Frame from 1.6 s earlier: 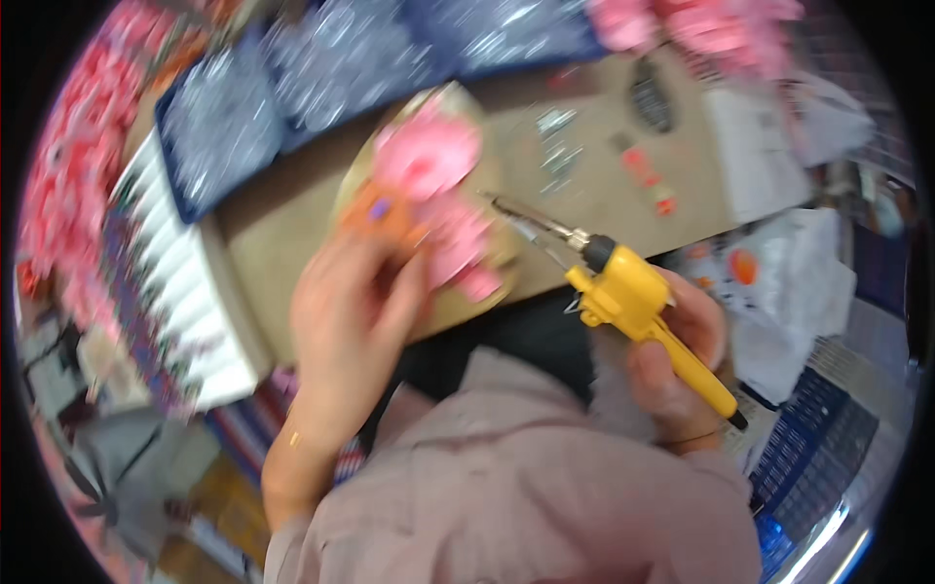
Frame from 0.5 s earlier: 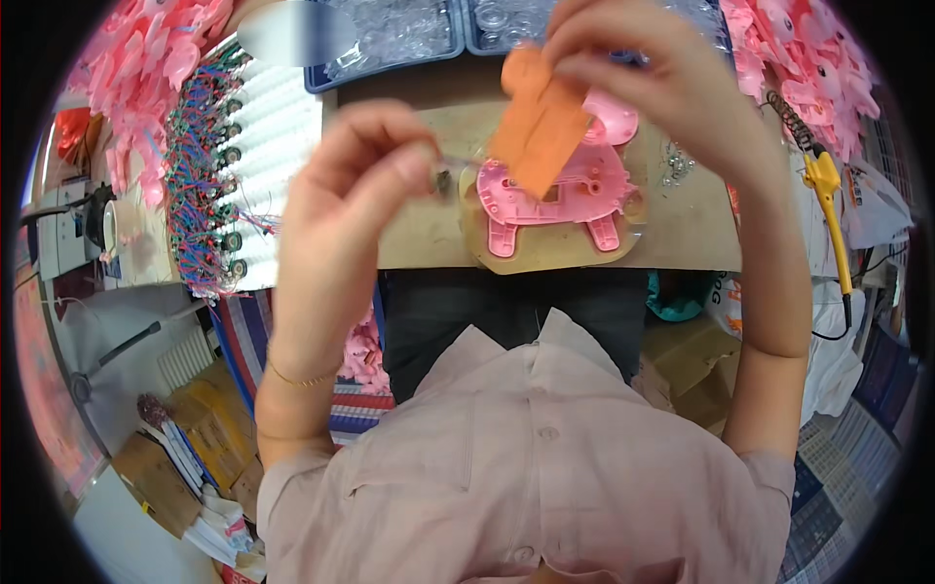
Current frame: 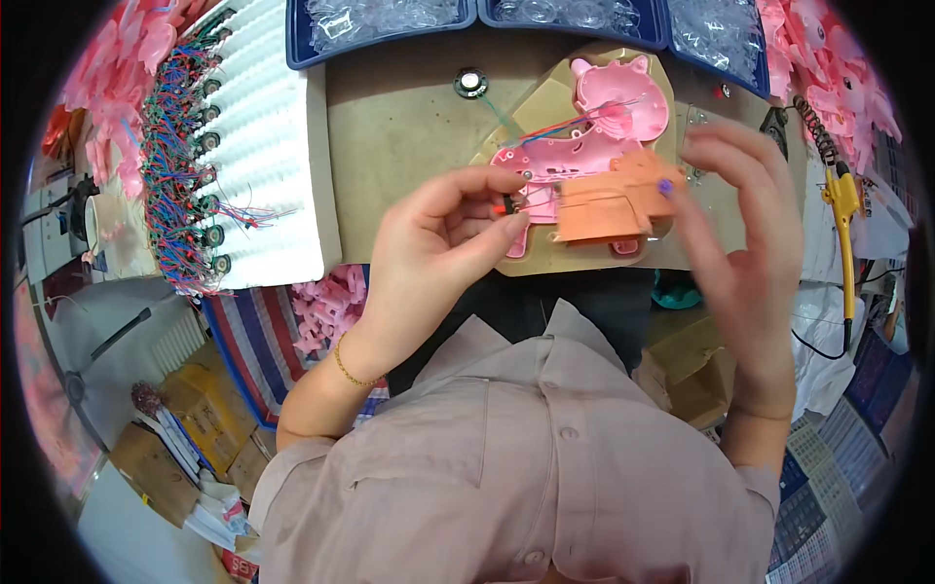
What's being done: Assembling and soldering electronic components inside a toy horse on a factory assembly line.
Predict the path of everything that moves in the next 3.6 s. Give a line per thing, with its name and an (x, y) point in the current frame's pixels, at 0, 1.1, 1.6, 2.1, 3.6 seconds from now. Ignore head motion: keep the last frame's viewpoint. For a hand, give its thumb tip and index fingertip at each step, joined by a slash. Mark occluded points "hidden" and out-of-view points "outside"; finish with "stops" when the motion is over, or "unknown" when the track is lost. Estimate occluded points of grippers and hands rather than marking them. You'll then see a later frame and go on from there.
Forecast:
orange plastic gearbox: (614, 201) (600, 219) (605, 206) (564, 260) (564, 260)
wire harness with small speaker: (519, 139) (476, 104) (580, 126) (566, 118) (566, 132)
left hand: (512, 223)/(510, 185) (477, 237)/(491, 187) (549, 133)/(545, 115) (572, 122)/(565, 110) (553, 142)/(549, 125)
right hand: (662, 195)/(658, 155) (507, 174)/(497, 135) (662, 181)/(666, 167) (623, 149)/(630, 123) (589, 181)/(586, 163)

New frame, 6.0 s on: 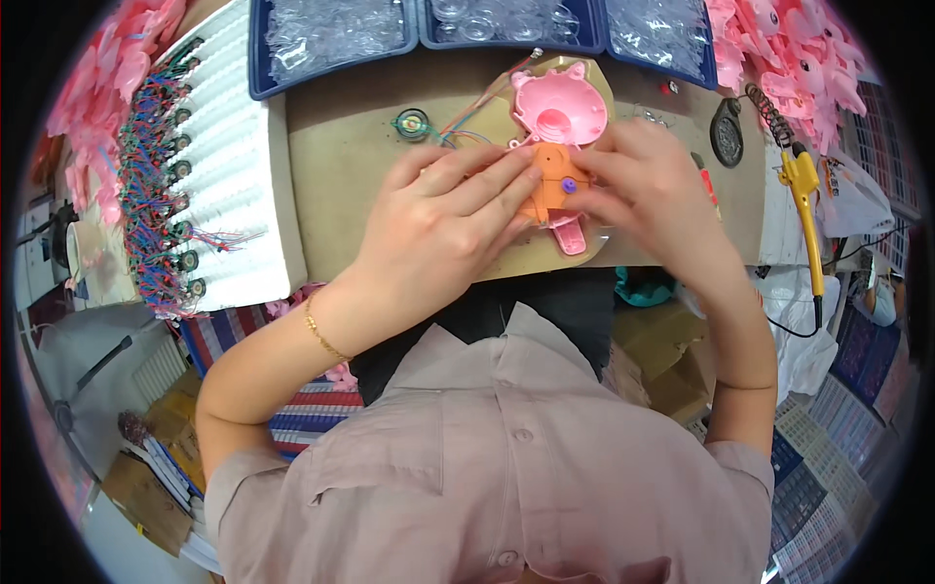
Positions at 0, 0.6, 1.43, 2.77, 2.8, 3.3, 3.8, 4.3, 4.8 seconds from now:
orange plastic gearbox: (549, 182) (532, 177) (524, 190) (536, 183) (538, 184) (552, 173) (558, 171) (551, 168) (531, 182)
wire harness with small speaker: (446, 134) (483, 87) (521, 139) (534, 172) (537, 173) (553, 155) (558, 150) (562, 150) (541, 175)
left hand: (514, 218)/(525, 175) (483, 179)/(486, 155) (503, 159)/(493, 153) (500, 237)/(516, 200) (506, 241)/(520, 202) (576, 244)/(568, 229) (581, 231)/(570, 224) (575, 247)/(569, 240) (513, 246)/(512, 214)
right hand: (576, 189)/(576, 149) (550, 216)/(555, 199) (572, 121)/(562, 89) (605, 240)/(596, 217) (605, 251)/(596, 230) (625, 231)/(610, 218) (612, 306)/(605, 295) (621, 263)/(622, 251) (623, 213)/(624, 201)

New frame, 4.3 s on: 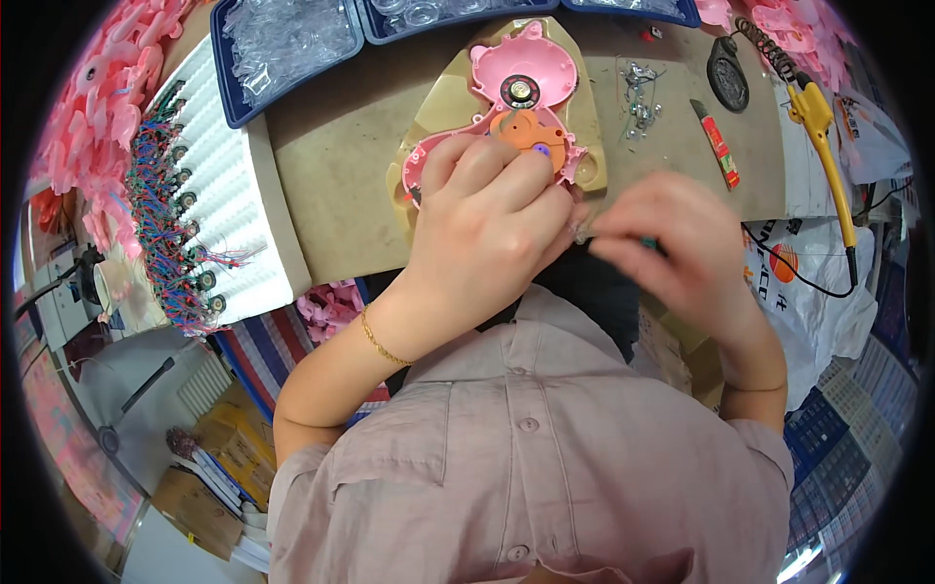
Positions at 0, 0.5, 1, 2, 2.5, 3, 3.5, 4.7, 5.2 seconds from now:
orange plastic gearbox: (526, 137) (506, 153) stops
wire harness with small speaker: (511, 114) (493, 145) (496, 142) (496, 142) (503, 149) (507, 133) stops
pink toy horse half shell with eye and legs: hidden hidden hidden hidden hidden hidden (105, 67) (328, 169) (329, 174)
left hand: (562, 216)/(552, 210) (489, 225)/(482, 192) (506, 220)/(524, 192) (513, 236)/(533, 190) (517, 238)/(540, 198) (509, 243)/(533, 205) (144, 72)/(130, 70) (240, 240)/(255, 139) (265, 260)/(329, 159)
right hand: (610, 227)/(608, 214) (614, 173)/(614, 159) (610, 220)/(613, 205) (595, 159)/(598, 143) (595, 174)/(595, 161) (564, 6)/outside outside (600, 179)/(603, 134) (420, 305)/(371, 281)

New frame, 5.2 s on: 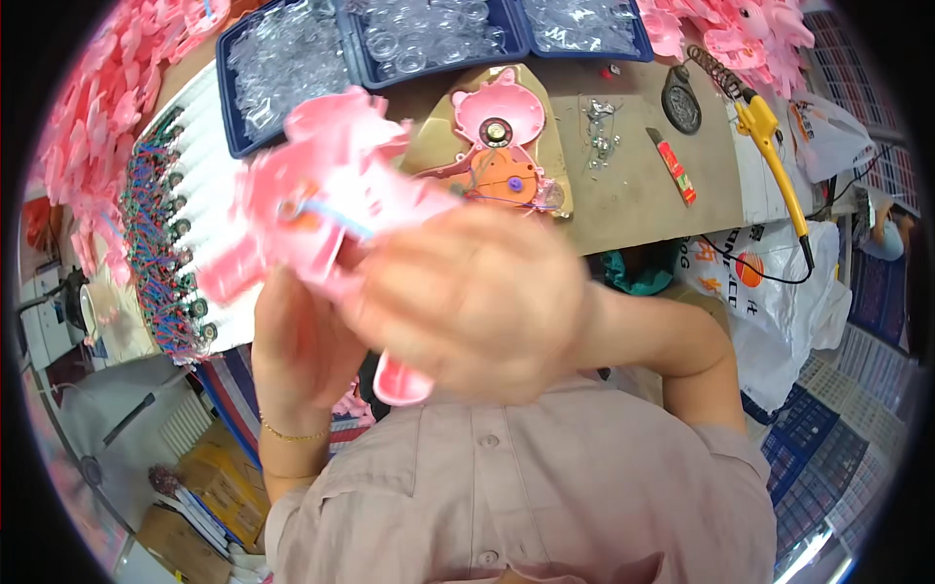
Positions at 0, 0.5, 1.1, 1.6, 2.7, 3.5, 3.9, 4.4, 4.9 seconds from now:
wire harness with small speaker: (485, 164) (471, 192) (460, 215) hidden hidden (459, 192) hidden hidden hidden
pink toy horse half shell with eye and legs: (336, 204) (381, 199) (395, 183) (414, 182) (530, 172) (490, 165) (445, 192) (442, 188) (438, 179)
left hand: (281, 275)/(328, 194) (375, 218)/(382, 177) (424, 225)/(398, 182) (440, 233)/(419, 194) (445, 210)/(470, 167) (451, 260)/(463, 217) (456, 264)/(457, 231) (465, 260)/(467, 220) (459, 263)/(476, 205)
right hand: (413, 314)/(376, 288) (565, 212)/(561, 190) (481, 216)/(472, 205) (457, 215)/(457, 195) (492, 208)/(431, 140) (436, 151)/(444, 146) (479, 152)/(478, 131) (518, 217)/(526, 200) (518, 221)/(520, 204)

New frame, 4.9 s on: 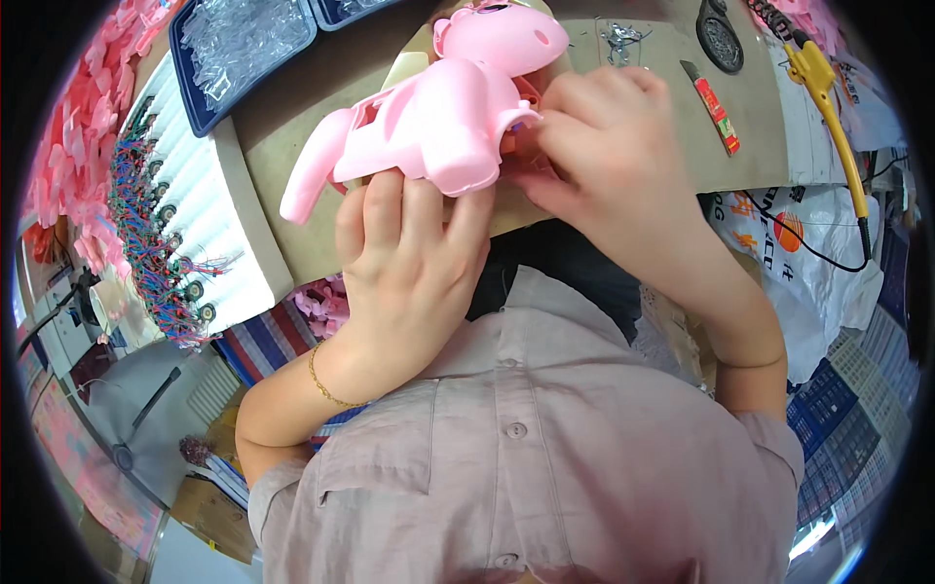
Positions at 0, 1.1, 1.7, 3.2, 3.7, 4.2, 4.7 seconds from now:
pink toy horse half shell with eye and legs: (431, 120) (442, 129) (454, 79) (454, 143) (452, 146) (449, 122) (498, 109)
left hand: (464, 219)/(479, 149) (462, 229)/(505, 171) (484, 231)/(498, 177) (407, 227)/(385, 181) (406, 225)/(391, 182) (466, 183)/(427, 49) (462, 197)/(487, 83)
right hand: (534, 169)/(535, 148) (591, 145)/(594, 112) (450, 124)/(464, 54) (516, 182)/(424, 104) (513, 180)/(429, 102) (498, 159)/(458, 107) (535, 204)/(526, 235)

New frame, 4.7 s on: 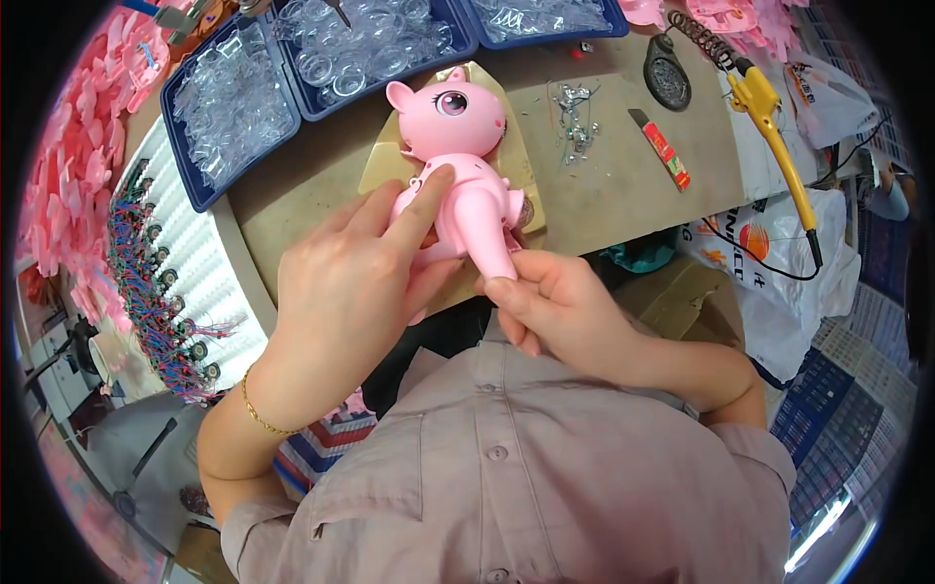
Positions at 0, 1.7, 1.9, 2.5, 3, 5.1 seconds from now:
pink toy horse half shell with eye and legs: (460, 197) (500, 170) stops
pneumatic screwdriver with blue feed tube: hidden hidden hidden outside hidden (170, 111)
left hand: (436, 270)/(449, 173) (490, 210)/(449, 153) (498, 204)/(460, 129) (489, 199)/(459, 132) (462, 192)/(443, 116) (260, 99)/(253, 106)

